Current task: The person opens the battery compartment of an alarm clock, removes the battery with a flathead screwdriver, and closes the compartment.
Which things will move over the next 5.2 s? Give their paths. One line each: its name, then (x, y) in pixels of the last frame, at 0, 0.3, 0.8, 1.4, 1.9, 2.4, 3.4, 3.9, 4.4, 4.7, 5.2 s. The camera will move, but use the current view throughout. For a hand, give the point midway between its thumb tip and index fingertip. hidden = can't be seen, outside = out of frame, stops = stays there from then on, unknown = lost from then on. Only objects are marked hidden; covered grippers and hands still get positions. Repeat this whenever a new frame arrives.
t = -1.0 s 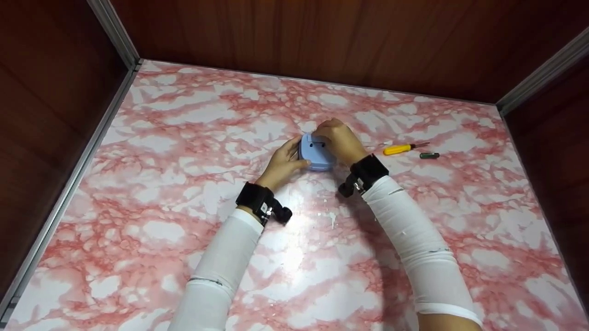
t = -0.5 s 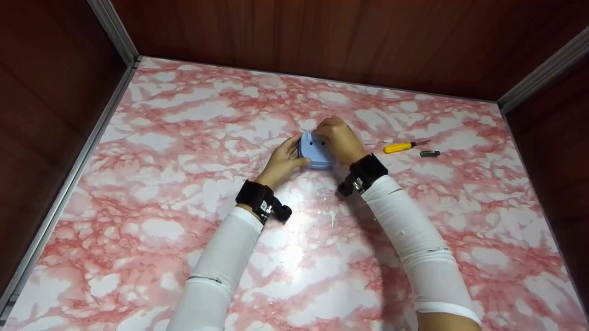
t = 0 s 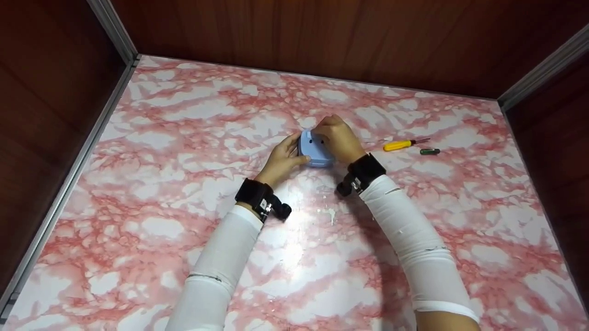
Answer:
right hand: (319, 131) (320, 132) (322, 130) (321, 133) (320, 133) (320, 134) (324, 136) (331, 136) (333, 144) stops

